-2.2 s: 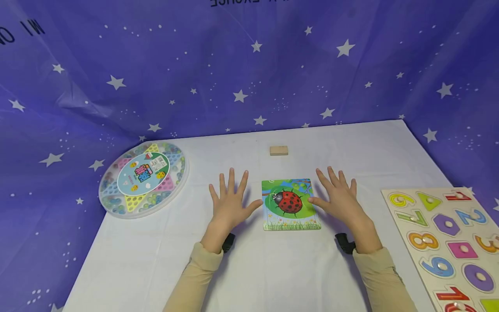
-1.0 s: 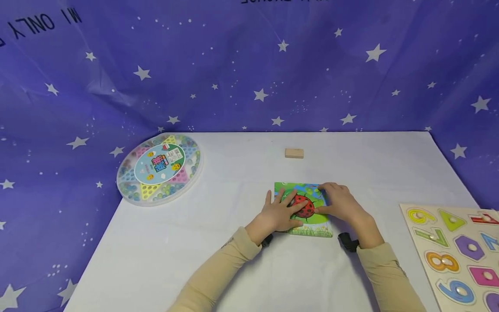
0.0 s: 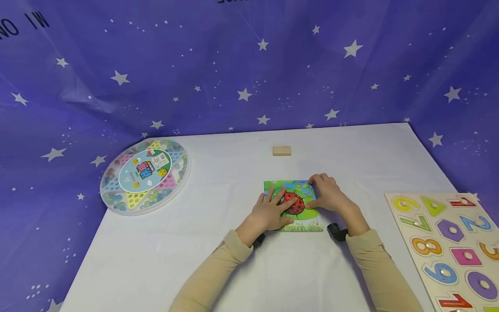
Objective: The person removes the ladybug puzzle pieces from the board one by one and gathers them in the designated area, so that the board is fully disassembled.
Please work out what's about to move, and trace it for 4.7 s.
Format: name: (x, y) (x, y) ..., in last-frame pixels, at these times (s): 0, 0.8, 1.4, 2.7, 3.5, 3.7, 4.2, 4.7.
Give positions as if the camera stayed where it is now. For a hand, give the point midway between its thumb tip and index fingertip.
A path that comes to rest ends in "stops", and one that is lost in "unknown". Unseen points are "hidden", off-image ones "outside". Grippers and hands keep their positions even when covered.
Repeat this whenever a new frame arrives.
blue and green corner puzzle piece: (306, 187) (307, 188) (319, 183) (354, 186) stops
right hand: (307, 195) (306, 191) (321, 183) (357, 185) (316, 182) (302, 188) (295, 195) (296, 193)

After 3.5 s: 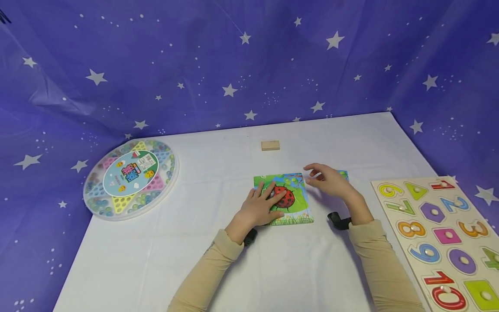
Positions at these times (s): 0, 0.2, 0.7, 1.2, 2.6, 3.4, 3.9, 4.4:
blue, green and red edge puzzle piece: (279, 181) (279, 181) (279, 181) (280, 182) (306, 170) (317, 177) stops
right hand: (305, 175) (291, 182) (285, 189) (285, 187) (311, 170) (324, 176) (325, 175) (305, 170)

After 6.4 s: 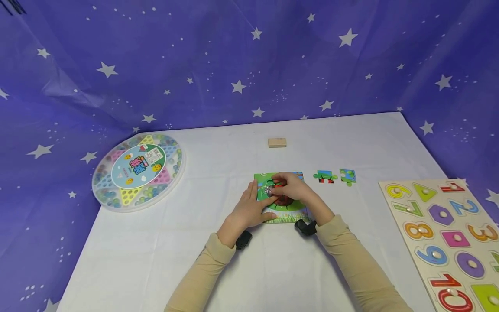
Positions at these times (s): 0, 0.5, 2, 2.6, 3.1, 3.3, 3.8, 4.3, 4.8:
green corner puzzle piece with ladybug eye: (264, 181) (262, 181) (262, 181) (268, 173) (294, 171) (304, 174) stops
right hand: (270, 185) (267, 182) (261, 183) (269, 175) (296, 170) (306, 173) (308, 177) (302, 178) (288, 197)

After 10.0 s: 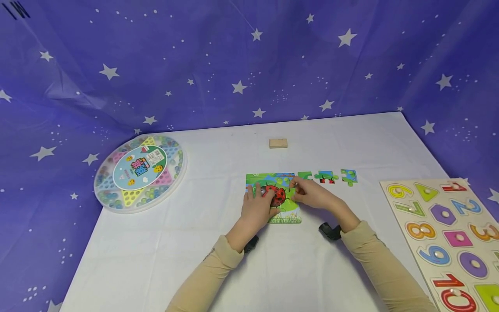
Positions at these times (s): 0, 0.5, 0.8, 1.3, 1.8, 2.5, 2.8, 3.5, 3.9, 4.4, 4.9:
red and green edge puzzle piece: (288, 193) (288, 194) (289, 192) (288, 195) (288, 194) (291, 189) (294, 187) (348, 200) (352, 201) stops
right hand: (290, 195) (291, 194) (293, 196) (289, 198) (290, 196) (293, 190) (297, 186) (351, 199) (359, 199) (363, 200) unknown

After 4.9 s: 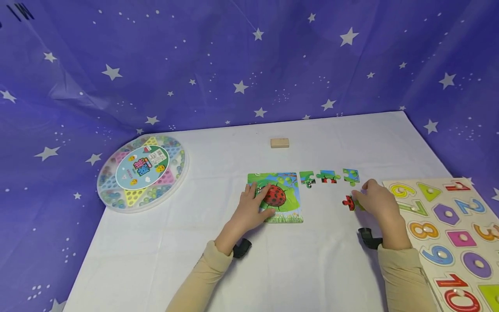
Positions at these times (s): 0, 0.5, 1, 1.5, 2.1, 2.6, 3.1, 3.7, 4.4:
red black-spotted center puzzle piece: (274, 197) (274, 197) (274, 197) (274, 196) (274, 195) (274, 194) (276, 192) (289, 187) (332, 199)

